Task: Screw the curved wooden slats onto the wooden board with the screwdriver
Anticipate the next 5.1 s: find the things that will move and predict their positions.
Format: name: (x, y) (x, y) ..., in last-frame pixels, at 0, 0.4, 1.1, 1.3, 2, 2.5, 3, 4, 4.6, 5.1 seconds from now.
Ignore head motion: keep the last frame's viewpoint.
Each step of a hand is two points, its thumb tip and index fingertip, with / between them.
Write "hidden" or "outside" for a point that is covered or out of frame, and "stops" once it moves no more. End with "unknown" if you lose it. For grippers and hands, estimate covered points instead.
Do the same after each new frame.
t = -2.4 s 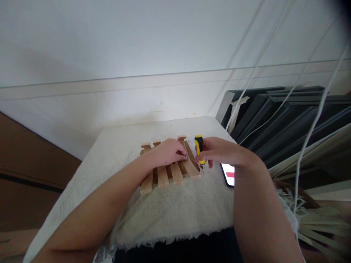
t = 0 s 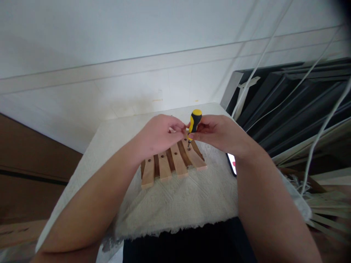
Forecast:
left hand: (184, 132)/(187, 133) (195, 119)/(194, 109) (197, 127)/(194, 122) (196, 125)/(195, 120) (194, 125)/(189, 125) (193, 126)/(190, 126) (199, 129)/(192, 128) (195, 130)/(194, 131) (194, 130)/(191, 135) (192, 129)/(190, 129)
right hand: (188, 137)/(189, 136) (189, 135)/(191, 135) (187, 135)/(190, 133) (188, 136)/(193, 137) (189, 139)/(190, 136) (186, 137)/(187, 134) (190, 140)/(190, 139) (186, 142)/(192, 141) (188, 142)/(191, 141) (185, 143)/(192, 140)

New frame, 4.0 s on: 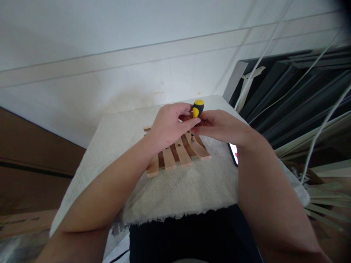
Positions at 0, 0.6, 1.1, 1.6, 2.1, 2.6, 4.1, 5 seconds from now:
left hand: (199, 120)/(197, 121) (198, 120)/(195, 126) (196, 119)/(194, 120) (195, 121)/(190, 123) (192, 120)/(190, 123) (193, 120)/(193, 119) (194, 121)/(191, 121) (194, 122)/(193, 126)
right hand: (189, 133)/(195, 132) (191, 133)/(194, 132) (188, 134)/(195, 131) (187, 133)/(190, 130) (189, 131)/(188, 128) (187, 129)/(190, 128) (186, 133)/(192, 129) (190, 132)/(191, 132)

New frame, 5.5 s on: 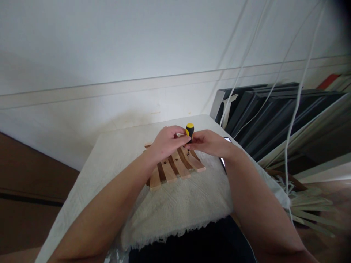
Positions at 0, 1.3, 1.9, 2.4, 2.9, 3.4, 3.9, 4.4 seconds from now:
yellow and black screwdriver: (189, 135) (188, 135) (183, 142) (187, 151) (191, 148) (192, 128) (189, 136) (189, 136)
left hand: (191, 138)/(191, 138) (192, 135)/(187, 134) (190, 135)/(183, 136) (183, 142)/(177, 146) (189, 137)/(185, 134) (191, 140)/(188, 143) (190, 147)/(188, 149) (189, 148)/(186, 150)
right hand: (185, 148)/(188, 148) (186, 148)/(189, 151) (185, 146)/(185, 145) (191, 146)/(188, 141) (198, 150)/(195, 149) (190, 135)/(190, 128) (187, 141)/(187, 138) (188, 143)/(187, 139)

